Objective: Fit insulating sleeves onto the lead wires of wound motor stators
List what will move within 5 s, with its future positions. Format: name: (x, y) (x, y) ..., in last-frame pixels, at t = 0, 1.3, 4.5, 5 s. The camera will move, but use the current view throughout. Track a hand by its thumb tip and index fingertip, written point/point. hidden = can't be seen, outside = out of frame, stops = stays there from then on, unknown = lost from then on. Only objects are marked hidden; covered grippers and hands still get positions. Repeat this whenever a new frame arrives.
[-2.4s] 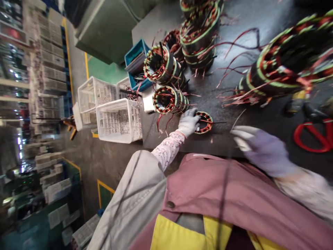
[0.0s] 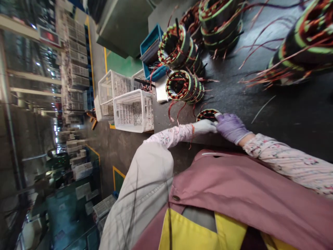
wound motor stator: (209, 119) (210, 110) hidden hidden
left hand: (219, 134)/(214, 135) (184, 123)/(185, 125) (300, 91)/(282, 94) (289, 102)/(272, 98)
right hand: (214, 121)/(215, 116) (205, 125)/(208, 115) unknown

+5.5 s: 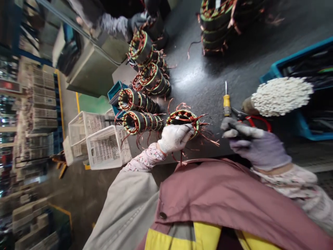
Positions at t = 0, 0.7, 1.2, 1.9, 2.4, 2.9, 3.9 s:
right hand: (234, 124)/(224, 123) (208, 109)/(210, 109) (206, 111)/(211, 110) (214, 111)/(208, 112) (216, 129)/(208, 128) (206, 130)/(201, 129) (217, 128)/(210, 125)

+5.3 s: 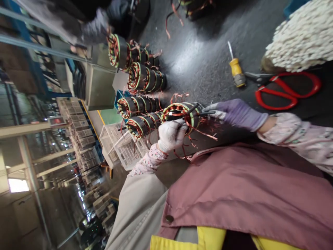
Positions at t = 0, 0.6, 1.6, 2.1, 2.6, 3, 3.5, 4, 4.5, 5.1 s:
right hand: (213, 109)/(207, 108) (216, 117)/(210, 114) (214, 114)/(212, 112) (218, 116)/(215, 116) (214, 119)/(211, 119) (212, 118)/(217, 123) (217, 113)/(214, 112) (210, 114)/(205, 113) (222, 114)/(215, 111) (220, 116)/(217, 116)

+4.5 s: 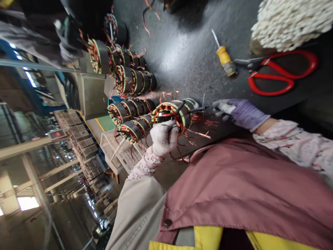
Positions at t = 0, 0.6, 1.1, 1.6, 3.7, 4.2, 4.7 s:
left hand: (176, 128)/(176, 125) (177, 128)/(177, 124) (178, 129)/(178, 126) (178, 129)/(178, 126) (167, 117)/(165, 109) (169, 124)/(172, 122) (176, 129)/(179, 124)
right hand: (216, 109)/(209, 106) (214, 111)/(211, 111) (210, 113)/(206, 113) unknown

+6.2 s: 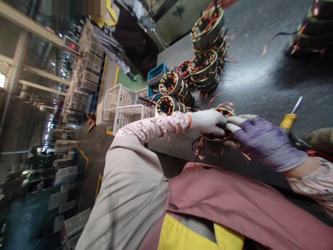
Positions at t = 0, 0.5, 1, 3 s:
wound motor stator: (219, 124) (218, 127) (199, 133) (181, 135)
left hand: (220, 135)/(216, 132) (227, 139)/(225, 137) (202, 150)/(205, 147) (226, 131)/(218, 131)
right hand: (230, 133)/(224, 125) (238, 132)/(229, 116) (235, 112)/(235, 106) (229, 137)/(224, 130)

